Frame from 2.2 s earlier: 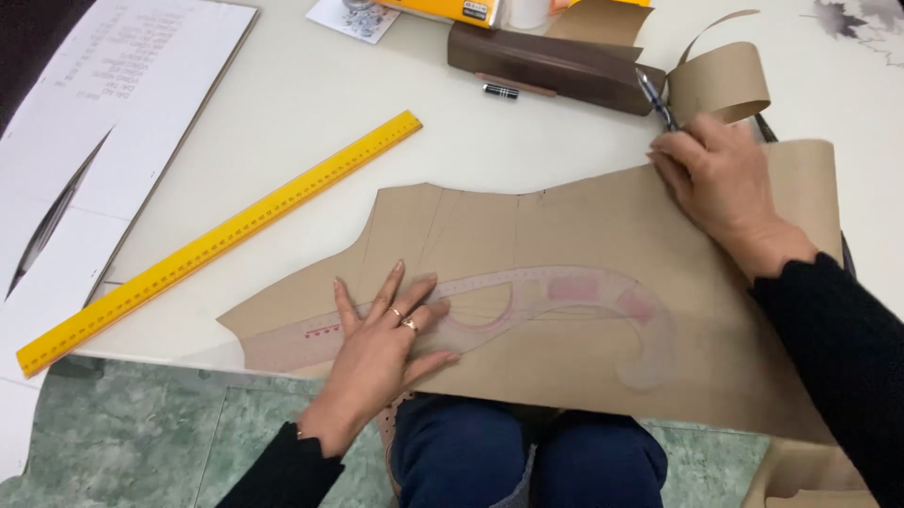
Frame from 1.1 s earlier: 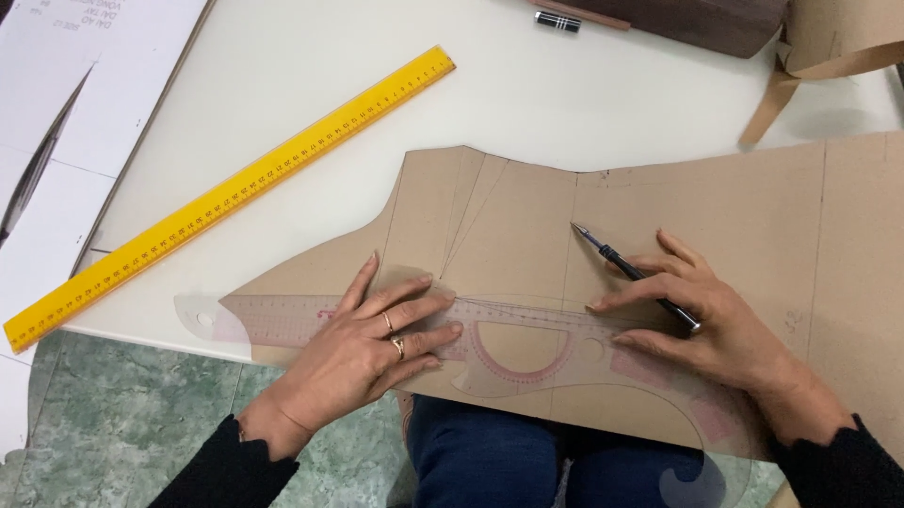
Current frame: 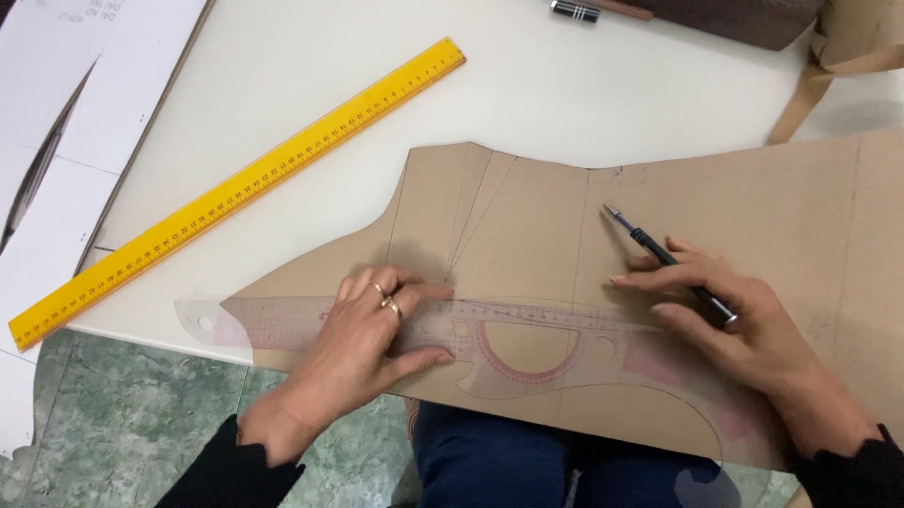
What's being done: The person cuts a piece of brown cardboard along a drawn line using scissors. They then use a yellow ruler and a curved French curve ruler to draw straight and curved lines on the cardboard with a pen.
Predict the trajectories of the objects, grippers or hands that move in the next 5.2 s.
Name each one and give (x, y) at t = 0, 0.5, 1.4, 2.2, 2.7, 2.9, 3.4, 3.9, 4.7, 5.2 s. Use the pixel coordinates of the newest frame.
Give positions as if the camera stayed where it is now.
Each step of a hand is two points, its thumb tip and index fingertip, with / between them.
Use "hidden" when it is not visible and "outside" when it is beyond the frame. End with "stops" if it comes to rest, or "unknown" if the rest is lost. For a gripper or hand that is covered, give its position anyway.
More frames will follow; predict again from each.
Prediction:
clear French curve ruler: (501, 341) (508, 204) (573, 324) (561, 339) (573, 338) (576, 340) (581, 341) (604, 341) (616, 341) (622, 340)
black pen: (668, 262) (868, 250) (747, 305) (699, 287) (675, 304) (683, 300) (696, 292) (689, 295) (718, 291) (715, 291)
left hand: (450, 362)/(448, 296) (418, 181)/(393, 256) (507, 498)/(474, 486) (438, 378)/(428, 316) (461, 379)/(449, 320) (470, 379)/(451, 319) (470, 381)/(432, 327) (491, 374)/(464, 319) (475, 370)/(451, 322) (480, 366)/(459, 319)
right hand: (662, 305)/(639, 284) (860, 249)/(806, 239) (729, 387)/(697, 337) (706, 385)/(671, 340) (632, 368)/(643, 339) (631, 370)/(644, 336) (635, 369)/(652, 335) (629, 374)/(648, 322) (647, 366)/(671, 322) (640, 378)/(669, 319)

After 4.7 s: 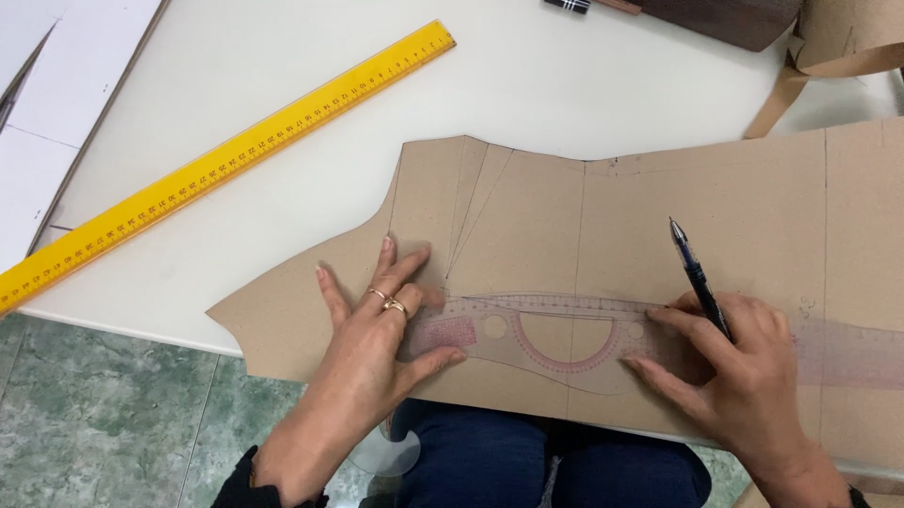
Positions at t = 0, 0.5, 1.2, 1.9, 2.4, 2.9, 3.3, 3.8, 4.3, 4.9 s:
clear French curve ruler: (603, 333) (609, 332) (621, 336) (627, 334) (630, 333) (630, 331) stops
black pen: (701, 285) (698, 285) (683, 254) (688, 251) stops
right hand: (631, 357)/(655, 315) (625, 369)/(653, 312) (619, 327)/(636, 315) (620, 322)/(638, 311) stops

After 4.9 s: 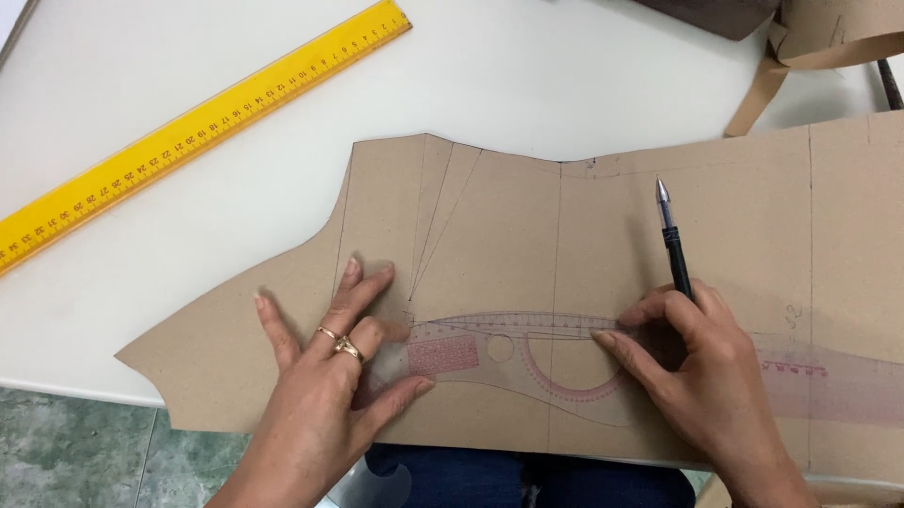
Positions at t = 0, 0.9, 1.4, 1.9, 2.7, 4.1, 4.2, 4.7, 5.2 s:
clear French curve ruler: (613, 353) (619, 356) (619, 357) (619, 357) (618, 357) (568, 371) (558, 369) (552, 353) (551, 361)
brown cardboard pattern piece: (585, 299) (585, 299) (585, 299) (585, 299) (585, 299) (548, 261) (535, 256) (542, 239) (533, 241)
yellow straight ruler: (145, 178) (145, 178) (145, 178) (145, 178) (145, 178) (108, 197) (110, 193) (130, 193) (110, 197)
black pen: (677, 260) (680, 260) (678, 261) (677, 260) (679, 261) (610, 245) (593, 247) stops
left hand: (431, 388)/(409, 348) (429, 389)/(408, 350) (430, 390)/(408, 351) (429, 390)/(404, 353) (428, 391)/(403, 353) (239, 100)/(256, 94) (235, 62)/(249, 60) (299, 59)/(267, 18) (346, 62)/(296, 28)
right hand: (603, 338)/(625, 334) (605, 339)/(628, 337) (605, 339)/(628, 337) (605, 340)/(628, 336) (606, 341)/(630, 339) (606, 354)/(600, 331) (596, 355)/(588, 327) (584, 347)/(580, 319) (585, 352)/(574, 329)

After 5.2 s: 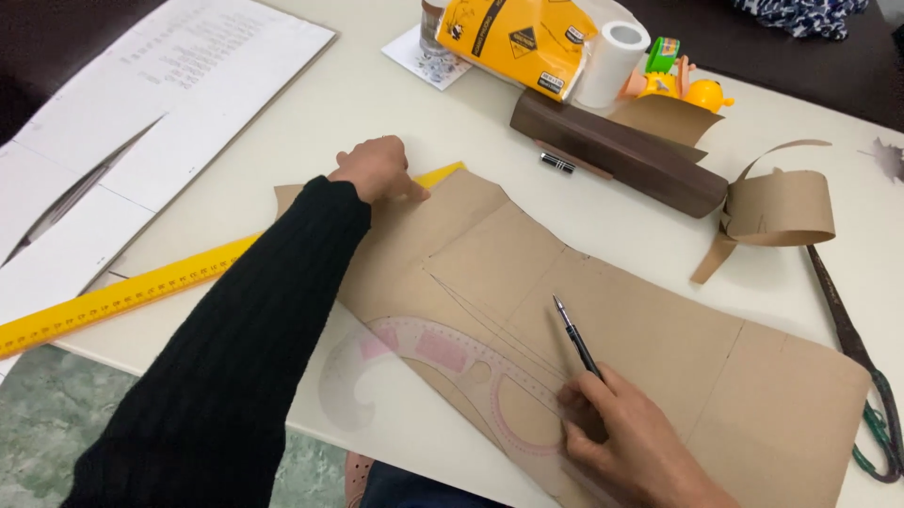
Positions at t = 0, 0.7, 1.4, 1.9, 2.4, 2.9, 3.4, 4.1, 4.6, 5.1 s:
yellow straight ruler: (233, 255) (247, 333) (364, 483) (377, 459) (384, 455) (393, 444) (392, 438) stops
black pen: (581, 346) (579, 344) (568, 258) (585, 274) (588, 275) (589, 279) (590, 281) (588, 286) stops
left hand: (428, 197)/(400, 173) (431, 241)/(447, 188) (466, 354)/(462, 319) (463, 361)/(459, 324) (465, 361)/(458, 327) (471, 357)/(464, 321) stops
right hand: (572, 429)/(566, 410) (571, 426)/(565, 407) (599, 245)/(550, 236) (569, 267)/(565, 271) (553, 286)/(552, 284) (557, 288)/(553, 288) (553, 292)/(550, 292) (553, 296)/(545, 298) stops

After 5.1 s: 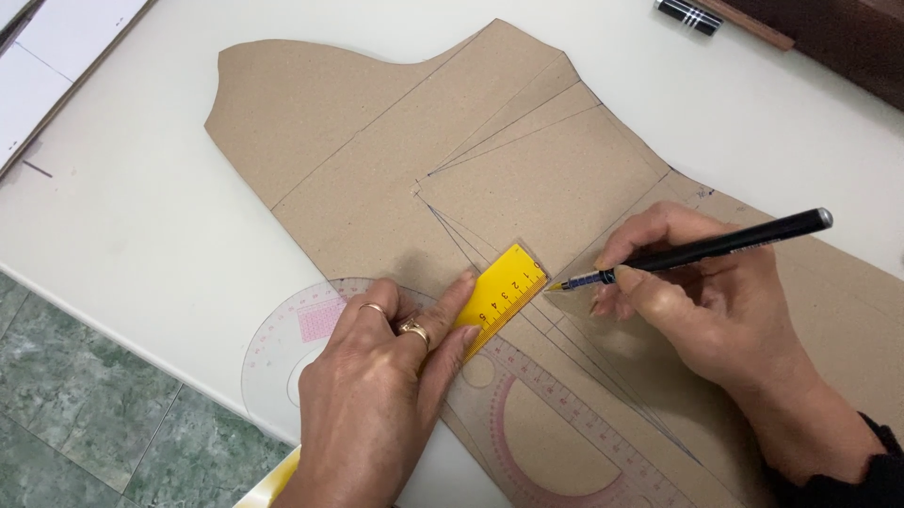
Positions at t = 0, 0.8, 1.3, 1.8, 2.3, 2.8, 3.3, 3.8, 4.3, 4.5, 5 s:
clear French curve ruler: (579, 468) (579, 468) (579, 468) (579, 468) (579, 468) (579, 468) (579, 468) (579, 468) (579, 468) (579, 468) outside
brown cardboard pattern piece: (568, 327) (568, 327) (568, 327) (568, 327) (568, 327) (568, 327) (568, 327) (568, 327) (568, 327) (568, 327) (587, 363)
yellow straight ruler: (277, 480) (280, 477) (281, 478) (281, 479) (281, 479) (279, 481) (278, 481) (268, 481) (26, 207) (77, 194) (153, 216)
black pen: (686, 254) (685, 261) (684, 263) (684, 262) (691, 259) (659, 282) (657, 282) (664, 273) (686, 238) (653, 252) (628, 292)
left hand: (469, 336)/(467, 279) (468, 337)/(468, 279) (468, 335)/(468, 279) (468, 336)/(468, 279) (469, 337)/(467, 278) (466, 336)/(465, 275) (466, 336)/(465, 276) (450, 326)/(450, 267) (272, 37)/outside (288, 46)/(293, 12) (410, 422)/(421, 315)
right hand: (617, 267)/(603, 273) (609, 286)/(594, 287) (603, 283)/(594, 287) (611, 285)/(592, 287) (608, 287)/(599, 283) (587, 302)/(563, 303) (580, 305)/(557, 306) (596, 289)/(580, 295) (632, 222)/(596, 210) (605, 239)/(572, 236) (577, 281)/(546, 272)

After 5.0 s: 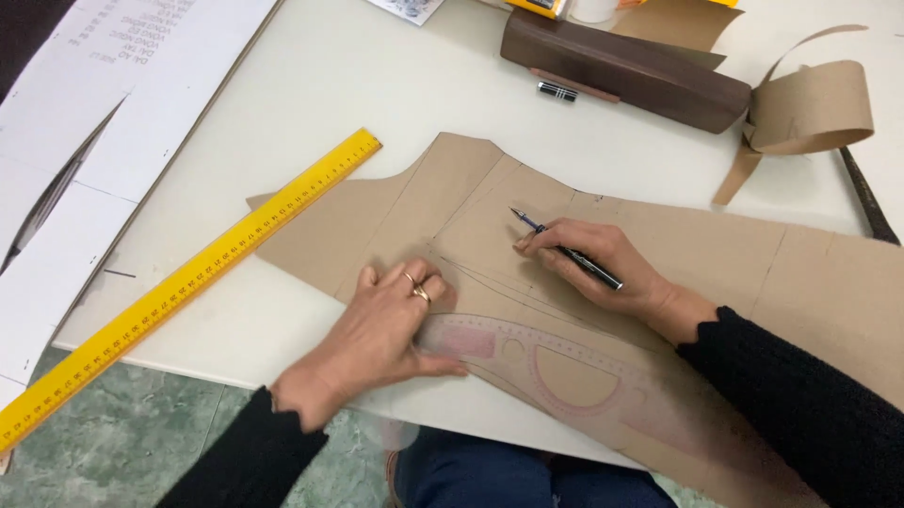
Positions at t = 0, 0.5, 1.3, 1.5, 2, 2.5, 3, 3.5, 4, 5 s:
clear French curve ruler: (607, 392) (622, 373) (601, 366) stops
brown cardboard pattern piece: (558, 299) (595, 323) (586, 315) stops
black pen: (568, 251) (667, 353) (644, 353) stops
left hand: (459, 376)/(448, 306) (466, 359)/(453, 314) (458, 349)/(439, 301) (458, 349)/(436, 303) (457, 346)/(433, 301) (458, 345)/(433, 299) (462, 346)/(434, 300) (461, 342)/(431, 299) (460, 343)/(455, 303) (487, 335)/(479, 308)
right hand: (540, 253)/(522, 253) (616, 376)/(614, 326) (592, 356)/(612, 332) (587, 354)/(609, 330) (590, 342)/(608, 329) stops

